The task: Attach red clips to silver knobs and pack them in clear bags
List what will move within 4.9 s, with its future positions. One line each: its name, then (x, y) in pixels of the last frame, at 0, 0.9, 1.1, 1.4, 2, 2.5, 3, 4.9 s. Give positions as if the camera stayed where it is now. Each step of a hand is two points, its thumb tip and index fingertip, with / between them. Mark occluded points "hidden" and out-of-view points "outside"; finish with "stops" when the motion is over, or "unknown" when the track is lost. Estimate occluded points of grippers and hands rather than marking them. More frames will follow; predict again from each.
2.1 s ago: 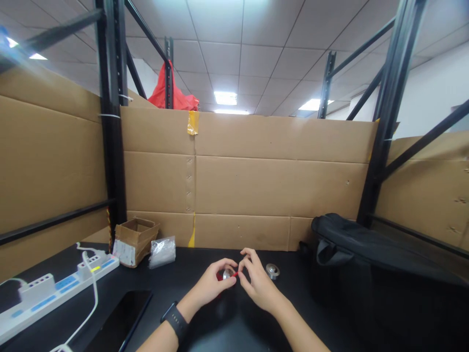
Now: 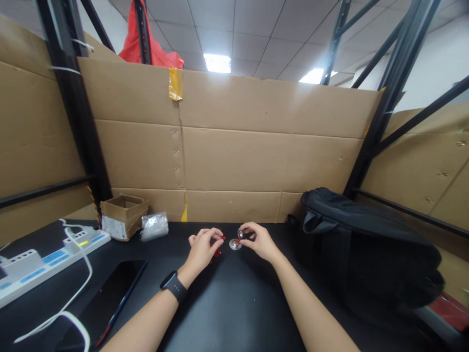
silver knob: (243, 233) (226, 238) (226, 238) (225, 238) (225, 238) (223, 246) hidden (234, 245)
small red clip: (223, 239) (224, 238) (223, 238) (223, 239) (224, 239) (228, 242) hidden (238, 243)
left hand: (222, 240)/(223, 237) (224, 240)/(224, 240) (223, 240)/(224, 242) (221, 241)/(223, 243) (223, 237)/(225, 238) (228, 250)/(232, 241) (218, 250)/(220, 249) unknown
right hand: (242, 242)/(241, 231) (225, 248)/(228, 231) (224, 249)/(229, 232) (224, 248)/(229, 238) (228, 241)/(228, 241) (233, 238)/(232, 241) (230, 236)/(229, 237) (239, 246)/(234, 245)

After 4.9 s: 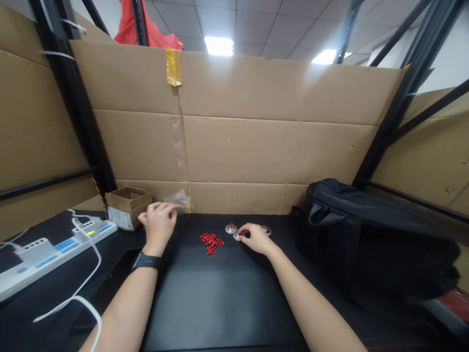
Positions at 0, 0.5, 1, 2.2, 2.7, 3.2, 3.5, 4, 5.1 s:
silver knob: (231, 229) (231, 229) (231, 229) (228, 225) (231, 225) (241, 222) (250, 225) (250, 236) (247, 240)
silver knob: (237, 236) (238, 235) (240, 236) (239, 221) (234, 225) (244, 222) (253, 226) (253, 235) (250, 238)
small clear plastic bag: hidden (182, 208) (233, 239) (242, 250) (242, 250) (242, 250) (252, 249) (234, 233) (237, 231)
small red clip: (241, 234) (242, 233) hidden (242, 222) (237, 221) (249, 224) (257, 226) (255, 232) (251, 236)
right hand: (242, 237)/(237, 236) (242, 237)/(237, 235) (246, 235)/(241, 236) (244, 221)/(243, 223) (236, 224)/(233, 216) (240, 232)/(241, 217) (251, 235)/(249, 218) (250, 244)/(249, 228) (247, 249)/(247, 237)

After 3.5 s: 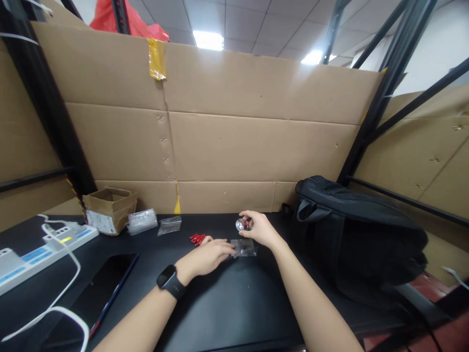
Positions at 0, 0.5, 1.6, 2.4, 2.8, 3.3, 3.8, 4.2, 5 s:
silver knob: (240, 224) (241, 235) (238, 239) (232, 233) (228, 231) stops
silver knob: (244, 224) (243, 233) (241, 236) (236, 232) (231, 229) (229, 228) (229, 230) stops
small clear plastic bag: (243, 247) (225, 232) (228, 230) (221, 229) (224, 232) stops
small red clip: (248, 224) (246, 230) (242, 234) hidden hidden hidden hidden hidden hidden
left hand: (230, 254)/(239, 256) (230, 254)/(234, 241) (233, 258)/(238, 250) (229, 261)/(236, 249) (222, 260)/(231, 251) (220, 258)/(221, 248) (217, 235)/(218, 239) (214, 231)/(215, 236) (218, 231)/(220, 225)
right hand: (242, 234)/(240, 217) (241, 242)/(240, 227) (238, 247)/(238, 235) (230, 238)/(232, 228) (231, 236)/(231, 225) (232, 237)/(228, 228) (234, 244)/(231, 235) (235, 232)/(233, 233) (232, 229)/(230, 227)

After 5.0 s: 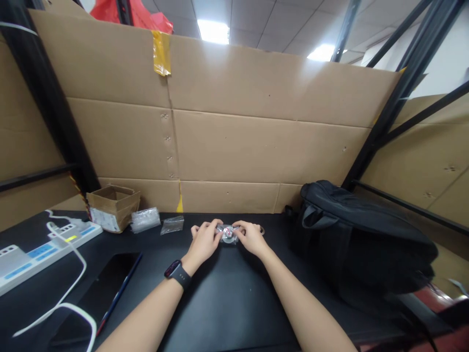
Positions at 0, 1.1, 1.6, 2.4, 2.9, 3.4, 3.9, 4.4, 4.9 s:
silver knob: (228, 235) (195, 215) stops
silver knob: (230, 235) (198, 215) stops
silver knob: (262, 229) (256, 230) (255, 226) (236, 232) (230, 229) stops
small clear plastic bag: (229, 235) (196, 215) stops
small red clip: hidden hidden (218, 246) (222, 237) (223, 229) stops
left hand: (220, 233)/(223, 227) (211, 232)/(212, 229) (218, 247)/(218, 249) (221, 240)/(218, 243) (220, 229)/(222, 230) stops
right hand: (235, 231)/(232, 229) (258, 235)/(253, 227) (253, 234)/(250, 223) (235, 241)/(231, 226) (227, 239)/(228, 222) (224, 240)/(227, 223) (224, 240)/(227, 225) (225, 239)/(228, 224) (224, 241)/(230, 227)

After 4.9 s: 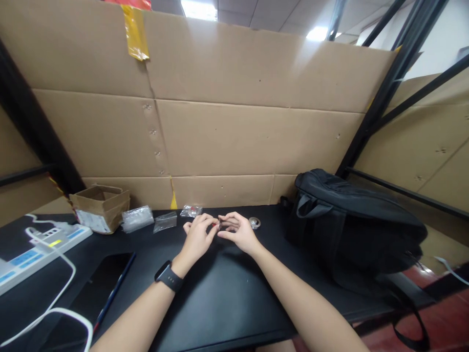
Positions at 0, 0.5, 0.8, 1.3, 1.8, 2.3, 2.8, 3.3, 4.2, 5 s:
silver knob: (221, 224) (219, 224) (219, 224) (221, 226) (226, 235) (227, 231) (226, 233) (226, 240) stops
silver knob: (254, 223) (254, 223) (254, 223) (254, 223) (254, 223) (254, 223) (254, 223) (254, 223) (253, 222) (222, 220)
small red clip: (218, 225) (217, 225) (218, 224) (218, 226) (217, 228) (216, 229) (215, 231) (226, 236) stops
left hand: (217, 225)/(219, 226) (217, 227)/(219, 229) (216, 225)/(218, 228) (220, 227)/(220, 228) (203, 223)/(205, 225) (209, 238)/(210, 242) (216, 232)/(218, 233) (220, 238)/(224, 243) (219, 224)/(220, 221) (220, 224)/(224, 225)
right hand: (219, 235)/(226, 221) (219, 235)/(225, 222) (221, 229)/(221, 225) (224, 225)/(222, 226) (230, 229)/(229, 232) (232, 225)/(230, 228) (229, 227)/(228, 230) (229, 231)/(227, 233) (253, 227)/(249, 219) (225, 228)/(226, 213)

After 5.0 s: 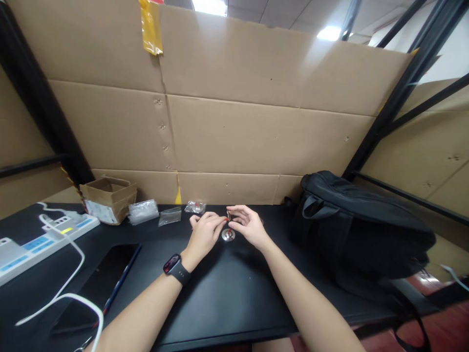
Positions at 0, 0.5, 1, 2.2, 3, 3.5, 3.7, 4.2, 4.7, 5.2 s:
silver knob: (229, 216) (225, 218) (225, 219) (226, 217) (225, 217) (225, 220) (225, 219) (225, 220) (227, 222) (226, 230)
left hand: (224, 221)/(228, 222) (225, 223)/(224, 227) (224, 222)/(222, 227) (225, 219)/(226, 220) (222, 219)/(224, 220) (226, 220)/(226, 221) (226, 220)/(226, 221) (222, 221)/(224, 221) (227, 227)/(228, 212) (223, 233)/(224, 226)
right hand: (230, 225)/(231, 210) (228, 228)/(229, 213) (227, 228)/(230, 215) (229, 228)/(233, 214) (226, 229)/(230, 217) (230, 221)/(226, 219) (230, 221)/(227, 221) (227, 223)/(221, 221) (231, 223)/(227, 224) (234, 224)/(230, 225)

